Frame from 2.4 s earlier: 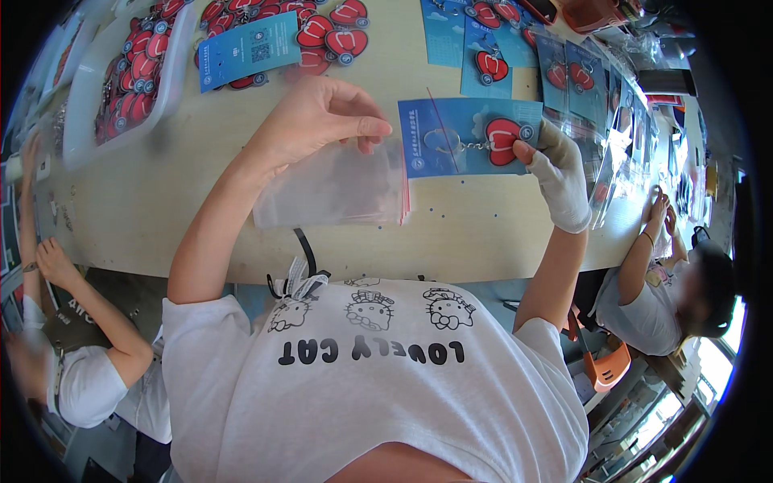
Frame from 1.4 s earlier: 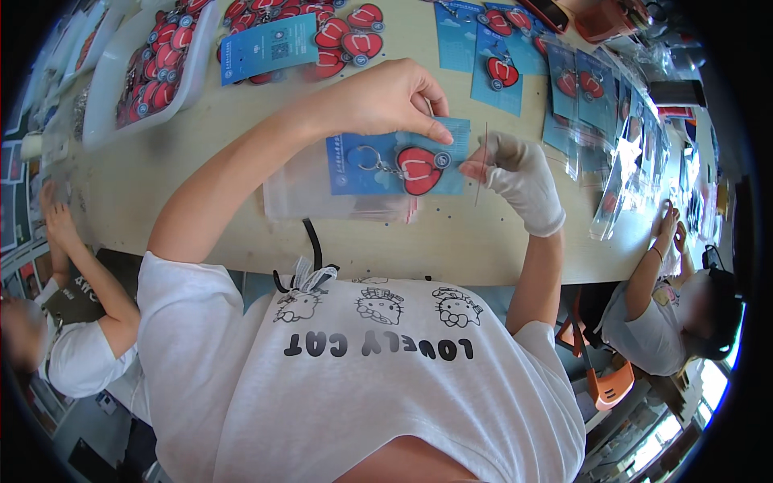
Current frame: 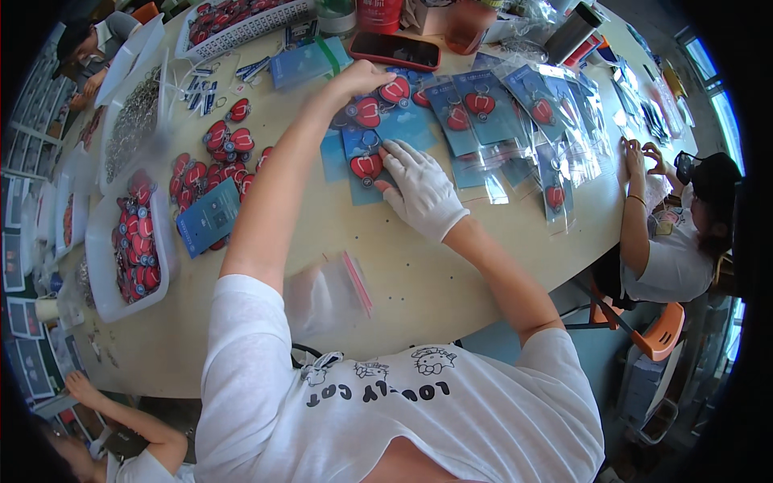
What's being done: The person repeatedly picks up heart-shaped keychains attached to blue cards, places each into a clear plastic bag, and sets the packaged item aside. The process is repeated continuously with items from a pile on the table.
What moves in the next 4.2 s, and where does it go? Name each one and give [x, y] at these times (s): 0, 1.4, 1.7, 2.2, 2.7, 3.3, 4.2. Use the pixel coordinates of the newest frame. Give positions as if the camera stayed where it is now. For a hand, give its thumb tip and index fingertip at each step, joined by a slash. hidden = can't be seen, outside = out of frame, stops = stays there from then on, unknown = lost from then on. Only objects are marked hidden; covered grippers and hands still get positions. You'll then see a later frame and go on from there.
blue card with heart keychain: [338, 140] [303, 160] [291, 161] [273, 164] [277, 136] [268, 140] [263, 149]
left hand: [395, 79]/[384, 88] [282, 125]/[279, 117] [272, 133]/[268, 130] [249, 134]/[243, 128] [232, 128]/[225, 120] [217, 126]/[212, 119] [203, 127]/[204, 118]
right hand: [384, 185]/[390, 149] [328, 209]/[361, 147] [309, 203]/[325, 170] [304, 197]/[303, 178] [340, 164]/[315, 163] [318, 205]/[311, 164] [326, 179]/[324, 166]

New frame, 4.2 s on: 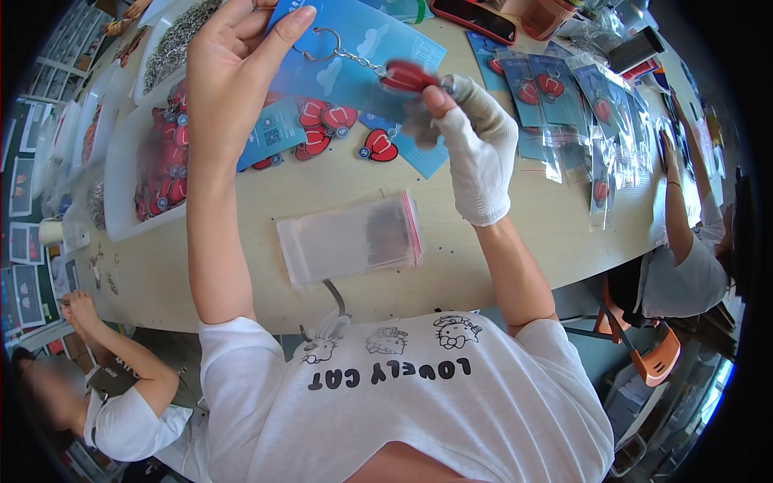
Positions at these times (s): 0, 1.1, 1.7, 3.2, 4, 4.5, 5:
blue card with heart keychain: [356, 58] [441, 132] [439, 146] [436, 168] [387, 204] [451, 169] [598, 104]
clear plastic bag: hidden [348, 234] [347, 225] [380, 190] [392, 201] [459, 168] [601, 110]
left hand: [305, 14]/[303, 9] [368, 214]/[357, 191] [349, 203]/[336, 192] [400, 186]/[383, 171] [426, 174]/[414, 150] [466, 132]/[456, 103] [380, 99]/[366, 76]
right hand: [427, 99]/[418, 90] [478, 152]/[469, 150] [483, 159]/[477, 156] [485, 155]/[476, 150] [458, 178]/[445, 174] [514, 181]/[503, 168] [564, 141]/[584, 124]

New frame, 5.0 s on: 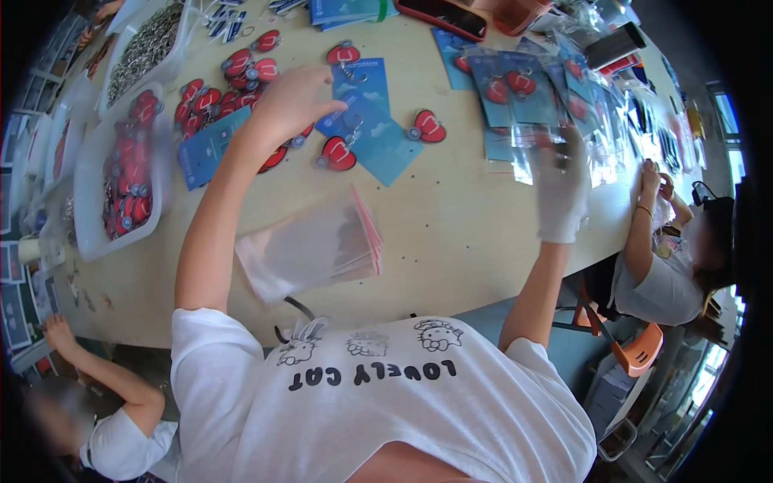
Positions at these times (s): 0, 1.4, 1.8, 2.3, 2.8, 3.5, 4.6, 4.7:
blue card with heart keychain: [372, 141] [370, 97] [359, 102] [406, 131] [403, 147] [419, 144] [390, 184] [381, 182]
clear plastic bag: [309, 245] [309, 245] [309, 245] [309, 245] [311, 237] [305, 200] [362, 204] [353, 202]
left hand: [340, 104]/[326, 80] [353, 65]/[351, 63] [306, 71]/[305, 69] [329, 227]/[321, 199] [319, 221]/[319, 210] [320, 202]/[316, 196] [362, 196]/[347, 183] [361, 196]/[345, 184]
right hand: [536, 143]/[559, 124] [424, 130]/[431, 112] [415, 129]/[409, 146] [448, 152]/[445, 164] [447, 163]/[443, 168] [461, 152]/[455, 146] [418, 167]/[404, 160] [412, 169]/[399, 163]

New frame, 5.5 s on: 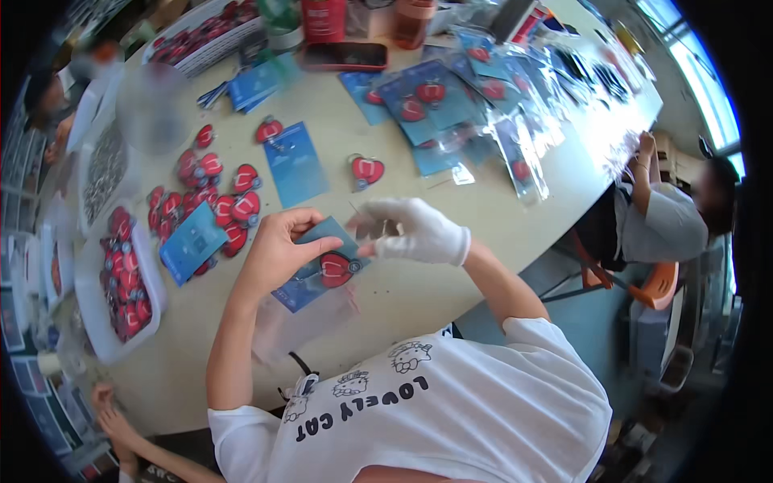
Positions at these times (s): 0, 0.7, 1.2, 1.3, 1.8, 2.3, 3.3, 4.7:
blue card with heart keychain: [319, 266] [476, 63] stops
clear plastic bag: [326, 261] [478, 68] stops
blue card with heart keychain: [295, 163] [297, 163] [297, 146] [282, 129] [306, 158] [294, 147] [282, 161] [330, 152]
left hand: [336, 244]/[330, 234] [282, 159]/[266, 140] [298, 186]/[277, 164] [269, 173]/[267, 164] [256, 149]/[265, 128] [309, 204]/[335, 194] [259, 171]/[262, 161] [276, 287]/[279, 286]
right hand: [368, 247]/[360, 227] [336, 159]/[348, 125] [301, 127]/[293, 117] [300, 119]/[285, 106] [316, 137]/[303, 123] [313, 134]/[307, 123] [321, 183]/[318, 180] [365, 175]/[339, 183]

